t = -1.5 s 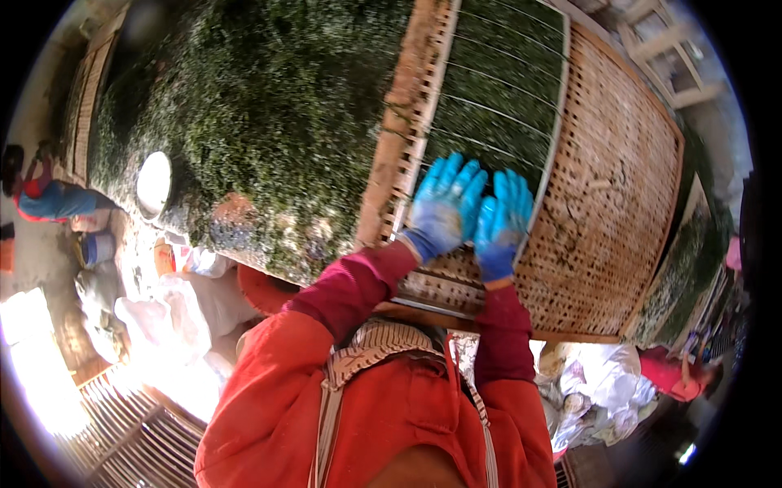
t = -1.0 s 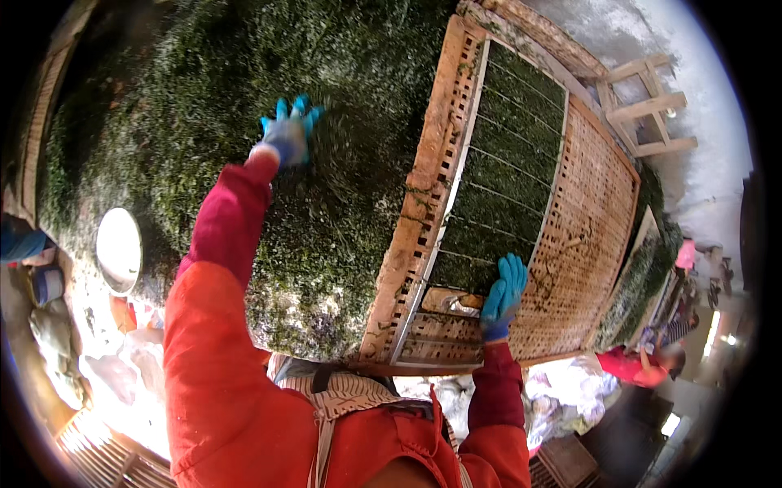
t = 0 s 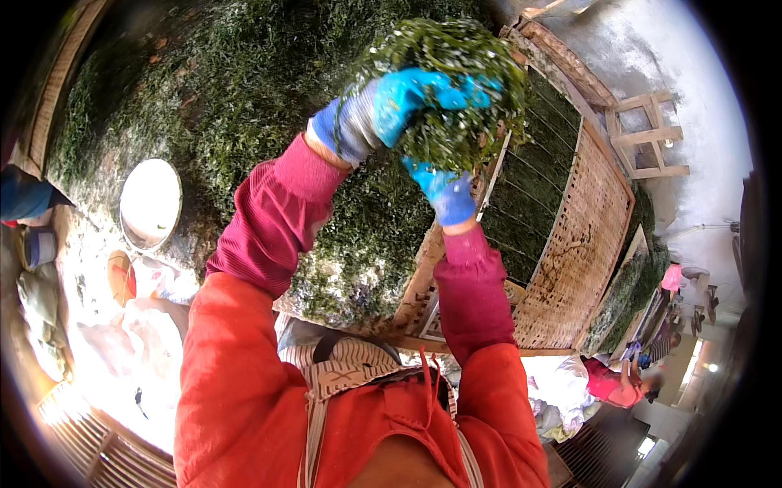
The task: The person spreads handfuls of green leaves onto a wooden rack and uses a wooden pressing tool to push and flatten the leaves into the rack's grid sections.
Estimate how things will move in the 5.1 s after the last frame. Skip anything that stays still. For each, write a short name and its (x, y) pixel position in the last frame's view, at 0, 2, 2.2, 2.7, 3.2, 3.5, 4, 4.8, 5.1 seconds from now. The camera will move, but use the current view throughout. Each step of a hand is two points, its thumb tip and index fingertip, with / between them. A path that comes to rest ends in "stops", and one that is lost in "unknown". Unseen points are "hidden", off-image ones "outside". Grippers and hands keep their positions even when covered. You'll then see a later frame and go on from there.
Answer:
handful of green leaves: (450, 95) (432, 347) (455, 329) (468, 296) (476, 298) (459, 294) (461, 296) (461, 296) (457, 288)
left hand: (425, 115)/(446, 93) (430, 316)/(445, 308) (451, 315)/(461, 287) (453, 277)/(453, 240) (454, 301)/(464, 280) (398, 280)/(392, 257) (321, 209)/(323, 203) (433, 293)/(446, 281) (436, 309)/(440, 286)
right hand: (406, 157)/(412, 125) (427, 366)/(419, 353) (457, 343)/(447, 337) (478, 303)/(479, 294) (489, 313)/(491, 300) (472, 310)/(472, 296) (474, 314)/(475, 300) (486, 321)/(492, 309) (462, 312)/(466, 297)

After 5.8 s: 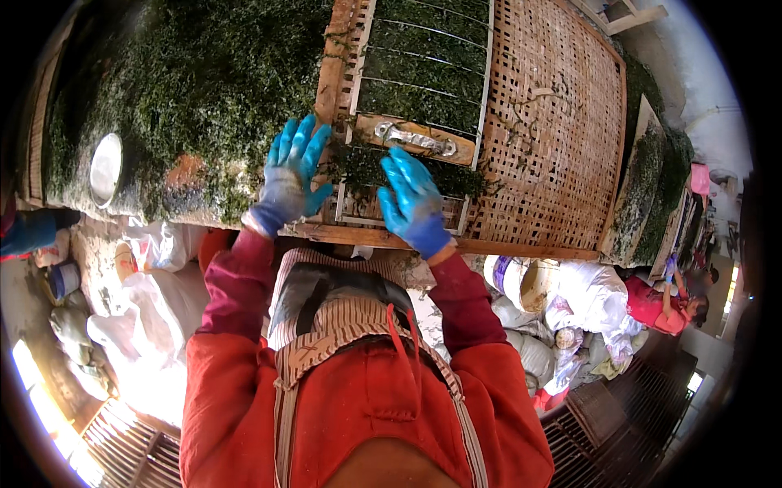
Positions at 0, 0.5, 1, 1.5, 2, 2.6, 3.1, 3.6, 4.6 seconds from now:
handful of green leaves: (376, 167) (433, 177) (441, 179) (412, 172) stops
left hand: (335, 184)/(338, 129) (380, 168)/(380, 164) (379, 171)/(388, 140) (225, 108)/(233, 101) (324, 139)/(334, 128) (342, 146)/(314, 129) (314, 202)/(313, 187) (295, 215)/(293, 202) (248, 142)/(226, 122)
right hand: (380, 193)/(380, 166) (365, 202)/(364, 178) (368, 192)/(368, 162) (360, 191)/(358, 165) (393, 188)/(402, 158) (429, 200)/(458, 169) (369, 177)/(354, 163) (348, 165)/(349, 150) (442, 196)/(437, 176)

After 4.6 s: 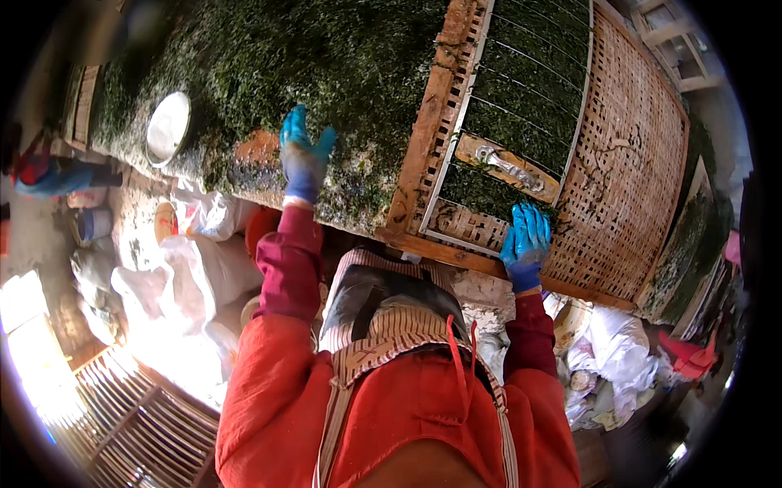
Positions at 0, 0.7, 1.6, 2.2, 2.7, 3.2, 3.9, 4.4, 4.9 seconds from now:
wooden pressing block with metal handle: (508, 168) (508, 168) (508, 168) (508, 168) (508, 168) (508, 168) (508, 168) (508, 168) (522, 159)
left hand: (334, 132)/(313, 108) (440, 177)/(454, 174) (489, 228)/(505, 208) (516, 246)/(524, 218) (491, 224)/(505, 205) (454, 215)/(463, 183) (477, 217)/(481, 179) (463, 215)/(479, 195) (508, 160)/(516, 136)
right hand: (516, 225)/(515, 206) (544, 234)/(561, 219) (515, 237)/(517, 207) (530, 210)/(529, 193) (529, 226)/(531, 210) (498, 209)/(532, 190) (483, 212)/(500, 182) (494, 229)/(500, 207) (530, 235)/(539, 218)

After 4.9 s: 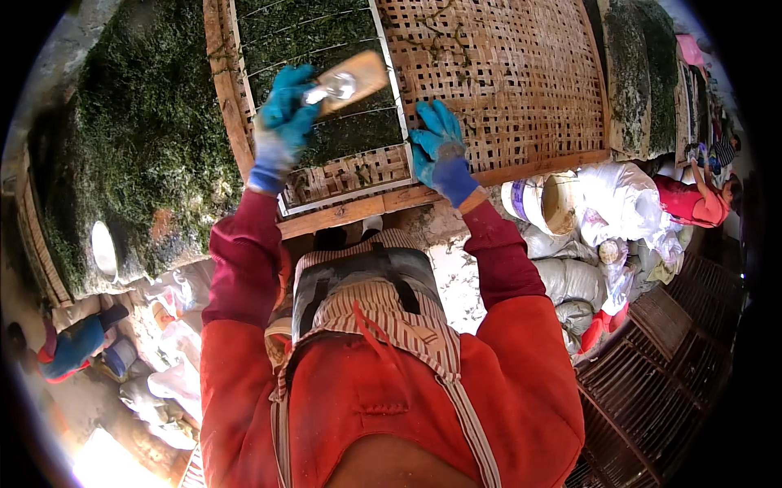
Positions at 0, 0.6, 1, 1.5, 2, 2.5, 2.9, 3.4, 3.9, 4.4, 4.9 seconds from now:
wooden pressing block with metal handle: (338, 87) (345, 151) (345, 151) (387, 114) (337, 123) (321, 145) stops
handful of green leaves: hidden hidden hidden hidden hidden hidden hidden (191, 89) (139, 58) (113, 32) (216, 37)
left hand: (309, 101)/(305, 74) (336, 154)/(340, 133) (259, 110)/(243, 83) (317, 102)/(308, 63) (263, 88)/(246, 59) (329, 124)/(319, 92) (183, 108)/(184, 58) (180, 107)/(175, 78) (98, 87)/(93, 68) (199, 115)/(181, 94) (165, 108)/(158, 87)
right hand: (415, 147)/(410, 124) (356, 97)/(357, 69) (339, 141)/(335, 112) (392, 123)/(387, 109) (361, 125)/(361, 116) (330, 149)/(332, 121) (359, 115)/(359, 96) (358, 111)/(359, 88) (139, 112)/(144, 72) (77, 56)/(90, 54) (180, 38)/(183, 44)

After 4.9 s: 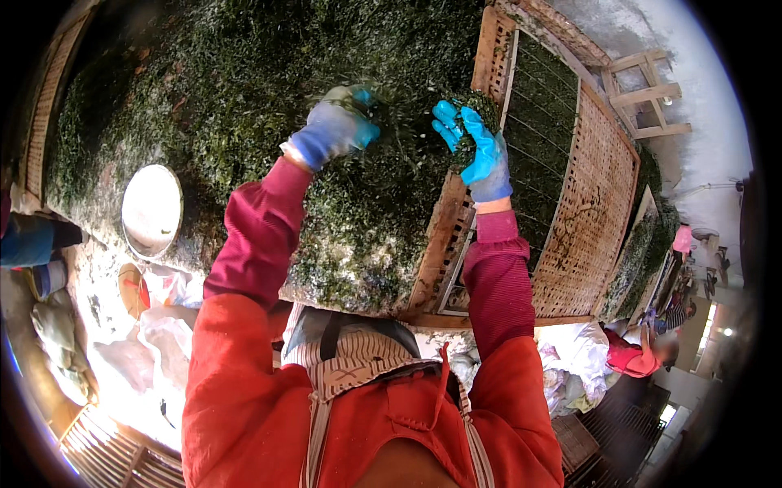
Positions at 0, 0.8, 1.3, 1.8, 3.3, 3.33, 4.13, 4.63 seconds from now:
handful of green leaves: (470, 126) (427, 269) (447, 288) (473, 291) (465, 294) stops
left hand: (372, 131)/(370, 95) (359, 281)/(412, 273) (446, 281)/(459, 260) (452, 277)/(447, 243) (274, 182)/(245, 180) (287, 193)/(264, 184) (285, 217)/(275, 198) (218, 254)/(201, 216)
right hand: (478, 115)/(456, 106) (424, 298)/(412, 275) (456, 303)/(456, 302) (493, 299)/(495, 295) (475, 311)/(479, 294) stops

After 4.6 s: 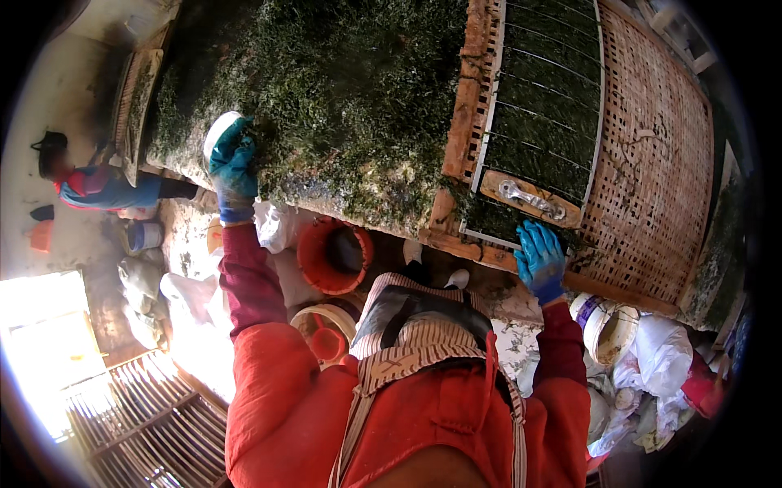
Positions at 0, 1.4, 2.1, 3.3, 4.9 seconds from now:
handful of green leaves: (503, 223) (503, 222) (533, 232) (542, 233) (535, 227)
left hand: (248, 146)/(241, 121) (477, 238)/(486, 214) (483, 227)/(484, 214) (500, 268)/(510, 241) (525, 260)/(534, 234)
right hand: (519, 249)/(520, 227) (517, 256)/(517, 234) (468, 248)/(467, 221) (359, 169)/(356, 147) (565, 247)/(580, 227)

